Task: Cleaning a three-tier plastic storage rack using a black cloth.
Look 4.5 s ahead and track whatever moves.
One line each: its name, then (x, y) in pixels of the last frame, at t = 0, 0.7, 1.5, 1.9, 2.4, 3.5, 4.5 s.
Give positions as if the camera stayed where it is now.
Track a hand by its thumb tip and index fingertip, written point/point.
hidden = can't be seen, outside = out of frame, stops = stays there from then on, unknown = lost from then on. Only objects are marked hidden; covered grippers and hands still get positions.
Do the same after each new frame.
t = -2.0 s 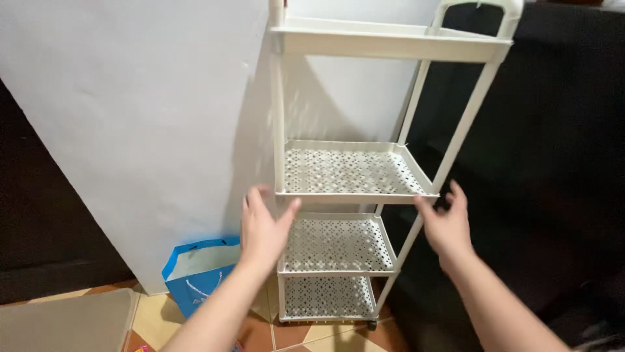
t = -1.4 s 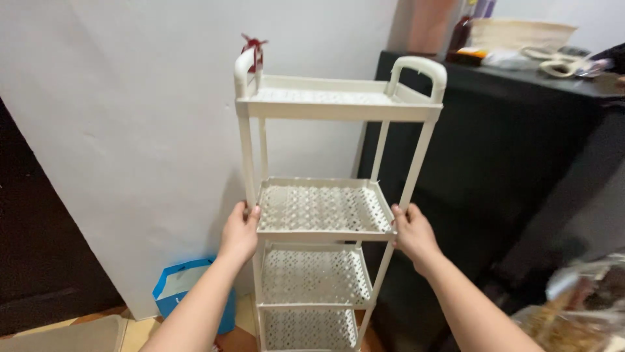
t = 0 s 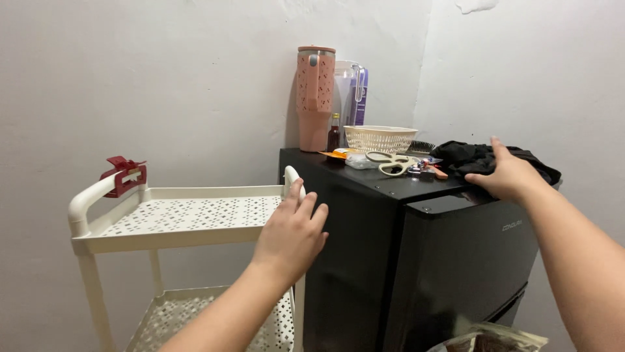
black cloth: (483, 161) (482, 150) (468, 149) (277, 324) outside outside outside
left hand: (325, 236)/(322, 205) (454, 170)/(428, 146) (420, 167)/(405, 142) (240, 345)/(249, 313) outside outside outside
right hand: (468, 178)/(496, 142) (538, 133)/(505, 136) (504, 98)/(489, 108) (302, 222)/(296, 204) outside outside outside

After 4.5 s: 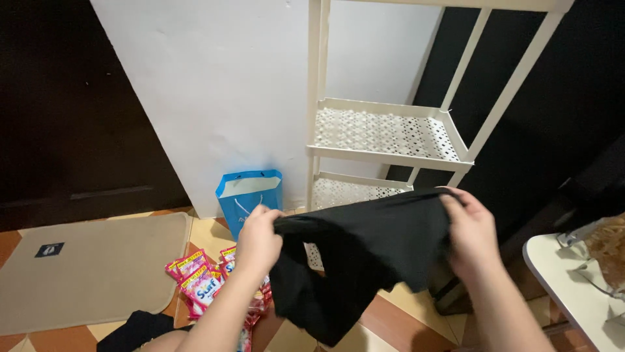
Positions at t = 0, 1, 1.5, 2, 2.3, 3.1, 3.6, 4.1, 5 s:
white plastic storage rack: (389, 132) (389, 132) (389, 132) (389, 132) (389, 132) (389, 132) (389, 132) (389, 132) (400, 43)
black cloth: (352, 254) (340, 265) (342, 232) (368, 238) (340, 247) (328, 217) (369, 195) outside outside
left hand: (274, 231)/(283, 216) (305, 211)/(334, 217) (279, 207)/(281, 195) (267, 211)/(268, 199) (316, 260)/(290, 189) (322, 185)/(327, 170) (365, 169)/(370, 158) outside outside
right hand: (445, 193)/(437, 187) (379, 221)/(365, 229) (430, 208)/(428, 217) (489, 195)/(473, 190) (408, 196)/(403, 190) (390, 187)/(413, 167) (374, 203)/(381, 186) outside outside

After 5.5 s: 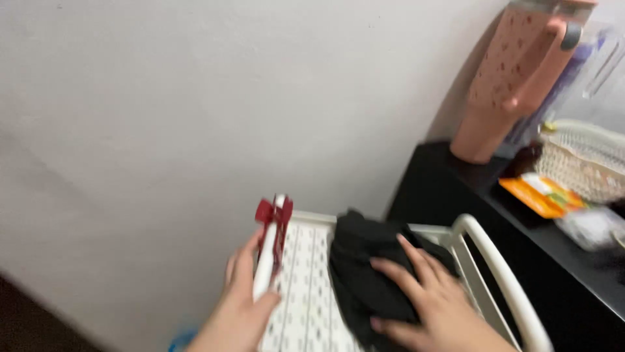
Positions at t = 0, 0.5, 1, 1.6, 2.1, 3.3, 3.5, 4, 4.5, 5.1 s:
white plastic storage rack: (337, 293) (358, 342) (350, 335) (381, 292) (381, 315) (385, 295) (391, 290) (392, 291) (365, 300) (363, 280)
black cloth: (376, 279) (404, 325) (403, 312) (320, 294) (424, 322) outside outside outside (453, 342) (394, 298)
left hand: (272, 291)/(258, 235) (281, 282)/(265, 268) (242, 284)/(241, 299) (290, 307)/(253, 304) (277, 314)/(258, 313) (280, 306)/(239, 289) (291, 306)/(257, 294) (294, 312)/(268, 306) (277, 344)/(228, 338) (278, 264)/(259, 246)
right hand: (380, 326)/(379, 264) outside/(384, 306) (364, 351)/(376, 276) (262, 309)/(267, 242) (426, 334)/(395, 321) outside outside outside outside/(419, 328) (359, 260)/(384, 224)

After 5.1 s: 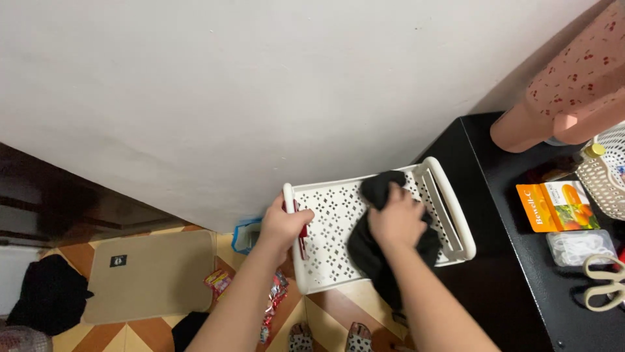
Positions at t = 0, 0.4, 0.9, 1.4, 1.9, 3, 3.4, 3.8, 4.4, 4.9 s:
white plastic storage rack: (371, 225) (378, 265) (381, 237) (374, 240) (377, 240) (369, 230) (369, 221) (345, 230) (367, 237) (372, 236)
black cloth: (391, 240) (377, 282) (359, 251) (378, 250) (332, 265) (301, 283) (291, 227) (334, 215) (342, 272) (416, 263)
left hand: (310, 215)/(299, 195) (302, 224)/(297, 225) (299, 219)/(297, 222) (294, 222)/(293, 211) (290, 215)/(292, 210) (274, 250)/(301, 248) (294, 266)/(286, 253) (275, 265)/(262, 251) (288, 248)/(276, 243) (298, 264)/(284, 237)
right hand: (372, 210)/(399, 184) (375, 250)/(364, 212) (343, 227)/(364, 198) (386, 212)/(394, 200) (301, 245)/(302, 209) (294, 291)/(298, 275) (257, 213)/(284, 194) (326, 199)/(343, 178) (320, 304)/(312, 283) (420, 292)/(388, 267)

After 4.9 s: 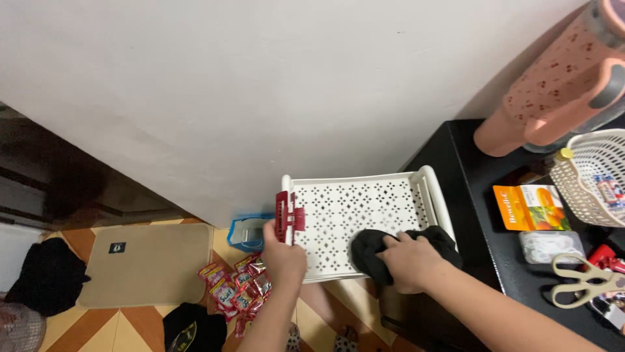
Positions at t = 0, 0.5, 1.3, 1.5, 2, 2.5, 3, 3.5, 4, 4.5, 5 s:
white plastic storage rack: (363, 227) (345, 226) (335, 207) (339, 210) (342, 207) (349, 213) (349, 218) (350, 218) (356, 215) (361, 222) (373, 221)
black cloth: (402, 254) (462, 267) (369, 227) (339, 226) (304, 225) (312, 221) (311, 246) (378, 262) (327, 249) (381, 257) (372, 254)
left hand: (294, 248)/(283, 223) (274, 227)/(261, 207) (271, 222)/(268, 197) (271, 219)/(269, 199) (269, 223)/(267, 199) (275, 223)/(268, 199) (273, 220)/(268, 199) (282, 218)/(279, 198) (287, 212)/(281, 192) (294, 216)/(283, 196) (305, 221)/(293, 202)
right hand: (403, 280)/(377, 257) (446, 254)/(446, 230) (365, 208)/(383, 185) (342, 225)/(344, 196) (321, 222)/(315, 197) (308, 220)/(306, 199) (284, 277)/(299, 241) (377, 286)/(369, 260) (323, 276)/(315, 256) (385, 272)/(372, 256) (381, 275)/(365, 257)

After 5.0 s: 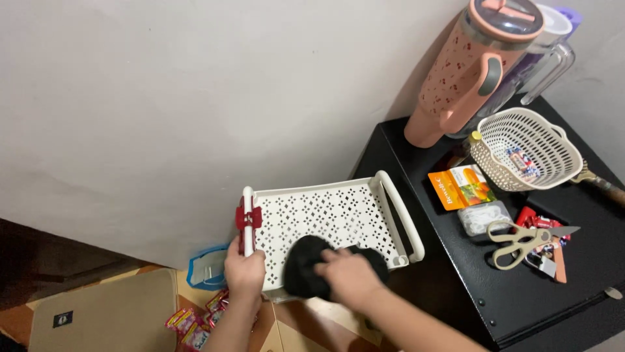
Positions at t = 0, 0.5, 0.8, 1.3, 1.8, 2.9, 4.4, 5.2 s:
white plastic storage rack: (324, 237) (311, 235) (317, 238) (309, 239) (302, 251) (295, 247) (294, 256) (293, 261)
black cloth: (327, 269) (388, 293) (505, 262) (567, 299) (370, 298) (371, 309) (274, 260) (274, 260)
left hand: (258, 253)/(244, 236) (245, 235)/(234, 213) (400, 264)/(363, 235) (410, 279)/(391, 279) (368, 294)/(359, 284) (338, 318)/(337, 305) (343, 300)/(338, 301) (341, 299)/(344, 291)
right hand: (339, 288)/(322, 274) (408, 300)/(401, 258) (520, 261)/(519, 244) (532, 296)/(534, 297) (364, 286)/(380, 273) (366, 285)/(383, 277) (359, 253)/(360, 255) (365, 262)/(367, 272)

